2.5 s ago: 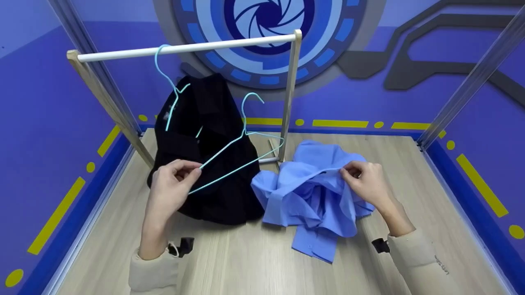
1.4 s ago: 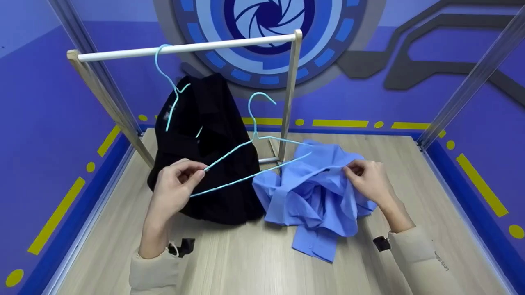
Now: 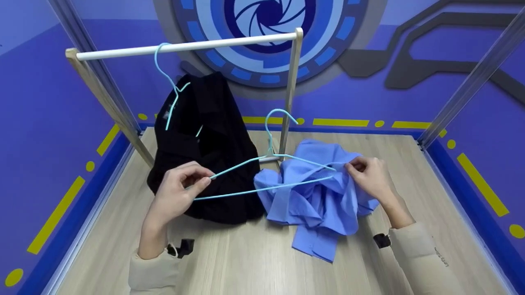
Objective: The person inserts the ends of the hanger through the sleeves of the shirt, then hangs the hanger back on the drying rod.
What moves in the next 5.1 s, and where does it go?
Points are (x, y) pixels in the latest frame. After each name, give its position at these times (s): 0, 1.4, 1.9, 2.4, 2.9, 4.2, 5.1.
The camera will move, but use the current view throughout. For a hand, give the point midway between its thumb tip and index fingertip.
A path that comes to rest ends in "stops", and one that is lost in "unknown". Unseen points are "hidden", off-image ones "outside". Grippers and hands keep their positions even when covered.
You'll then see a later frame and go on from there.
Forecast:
turquoise wire hanger: (270, 157) (288, 167) (297, 168) (304, 167) (309, 167) (322, 168) (322, 164)
left hand: (217, 182) (239, 190) (247, 192) (253, 192) (260, 192) (274, 190) (277, 189)
right hand: (349, 169) (347, 168) (343, 167) (339, 168) (333, 169) (325, 173) (328, 169)

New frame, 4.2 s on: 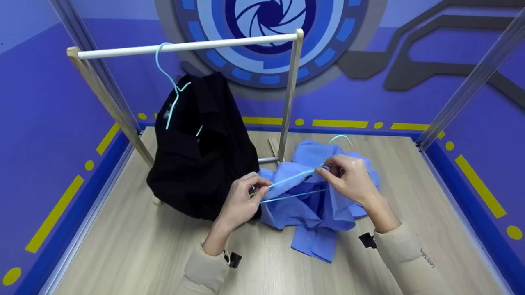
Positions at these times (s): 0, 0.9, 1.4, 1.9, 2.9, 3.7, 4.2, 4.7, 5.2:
turquoise wire hanger: (322, 169) (321, 164) (322, 163) (321, 163) (334, 155) stops
left hand: (273, 190) (277, 189) (278, 187) (279, 188) (278, 200) (281, 201) (274, 194) (269, 188) (263, 182)
right hand: (324, 173) (327, 169) (324, 165) (324, 165) (340, 155) (341, 155) stops

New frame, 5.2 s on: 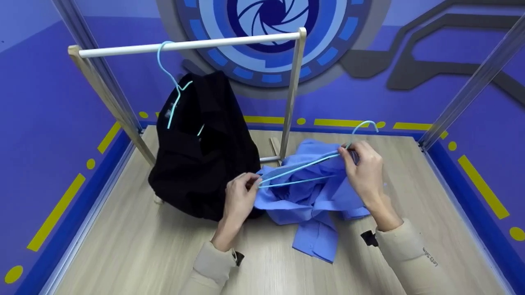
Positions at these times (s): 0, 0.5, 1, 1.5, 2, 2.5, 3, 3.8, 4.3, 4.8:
turquoise wire hanger: (339, 154) (336, 155) (334, 154) (334, 153) (336, 152) (335, 152) (334, 152) (334, 155) (330, 156) (326, 158)
left hand: (265, 181) (260, 178) (262, 178) (272, 185) (280, 192) (276, 187) (273, 179) (280, 184) (283, 183) (284, 181)
right hand: (343, 151) (340, 152) (337, 151) (338, 150) (340, 148) (340, 148) (338, 148) (338, 150) (333, 152) (329, 154)

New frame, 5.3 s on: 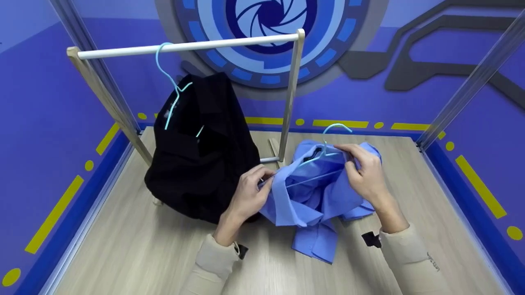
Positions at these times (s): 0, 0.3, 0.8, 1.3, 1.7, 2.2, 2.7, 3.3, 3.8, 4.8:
turquoise wire hanger: (323, 155) (321, 154) (324, 156) (334, 150) (341, 143) (342, 138) (335, 143) (324, 152) (315, 149) (297, 144)
light blue shirt: (317, 190) (317, 190) (317, 191) (318, 188) (318, 185) (317, 183) (316, 185) (313, 191) (310, 189) (306, 183)
left hand: (279, 180) (277, 180) (277, 184) (266, 182) (262, 177) (260, 169) (267, 173) (272, 185) (266, 183) (253, 183)
right hand: (345, 155) (341, 158) (345, 159) (356, 154) (362, 149) (364, 144) (357, 146) (346, 154) (344, 150) (361, 165)

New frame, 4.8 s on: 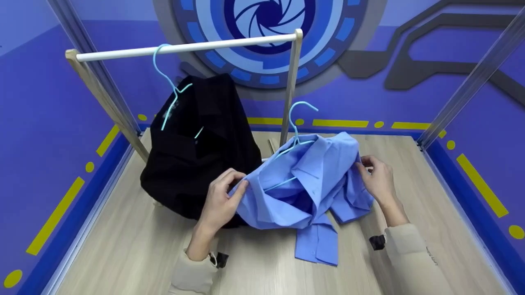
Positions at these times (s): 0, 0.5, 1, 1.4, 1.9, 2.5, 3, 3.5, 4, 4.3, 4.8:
turquoise wire hanger: (296, 144) (287, 140) (276, 138) (266, 132) (251, 130) (234, 131) (222, 131) (213, 130) (206, 126) (205, 123) (198, 119)
light blue shirt: (305, 184) (301, 183) (299, 181) (293, 177) (286, 177) (276, 180) (270, 180) (266, 180) (262, 178) (261, 176) (256, 173)
left hand: (253, 184) (245, 182) (236, 181) (229, 182) (217, 184) (204, 187) (195, 188) (188, 187) (183, 186) (182, 186) (178, 185)
right hand: (361, 164) (372, 168) (375, 161) (362, 164) (347, 179) (346, 179) (342, 180) (344, 188) (344, 192) (342, 192) (337, 192)

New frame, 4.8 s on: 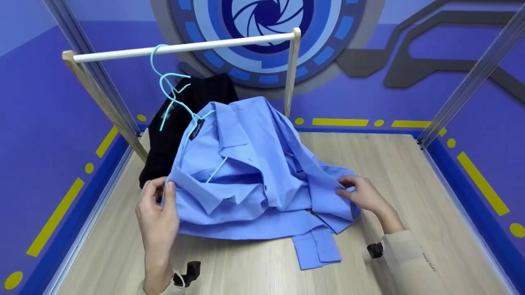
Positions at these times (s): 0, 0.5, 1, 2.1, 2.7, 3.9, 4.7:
turquoise wire hanger: (196, 119) (194, 113) (198, 103) (204, 88) (208, 85) (215, 89) (214, 89)
light blue shirt: (255, 173) (253, 171) (252, 166) (250, 161) stops
left hand: (176, 185) (176, 182) (179, 174) (183, 153) (188, 147) (194, 145) (189, 144)
right hand: (337, 191) (334, 202) (327, 203) (315, 213) (317, 218) (296, 205) (296, 204)

